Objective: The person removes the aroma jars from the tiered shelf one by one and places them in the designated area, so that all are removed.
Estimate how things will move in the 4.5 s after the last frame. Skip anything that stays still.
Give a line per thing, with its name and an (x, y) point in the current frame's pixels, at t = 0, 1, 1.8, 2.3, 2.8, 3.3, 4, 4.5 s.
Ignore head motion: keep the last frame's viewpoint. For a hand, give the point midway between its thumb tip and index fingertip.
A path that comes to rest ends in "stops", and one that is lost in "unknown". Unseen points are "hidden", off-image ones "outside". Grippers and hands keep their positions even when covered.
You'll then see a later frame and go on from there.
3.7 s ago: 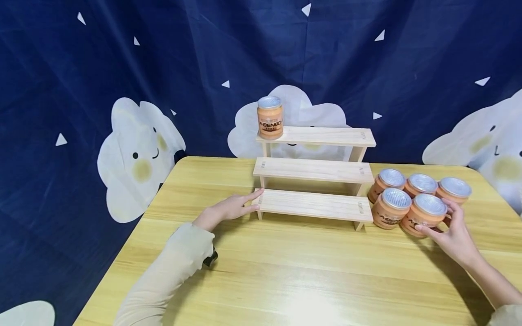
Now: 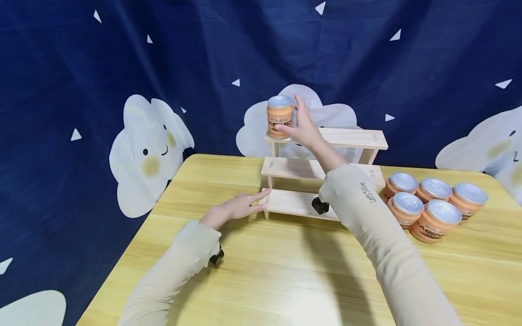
orange aroma jar with silver lid: (280, 118) (302, 128) (405, 172) (487, 200) (499, 218) (478, 230) (472, 229) hidden
right hand: (284, 109) (302, 119) (413, 168) (498, 199) (510, 214) (490, 224) (482, 223) unknown

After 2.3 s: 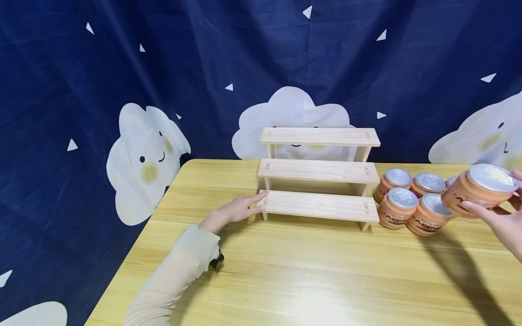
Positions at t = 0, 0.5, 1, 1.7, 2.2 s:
orange aroma jar with silver lid: (480, 191) (492, 209) (472, 221) (466, 220) hidden
right hand: (490, 190) (502, 204) (483, 214) (475, 215) unknown

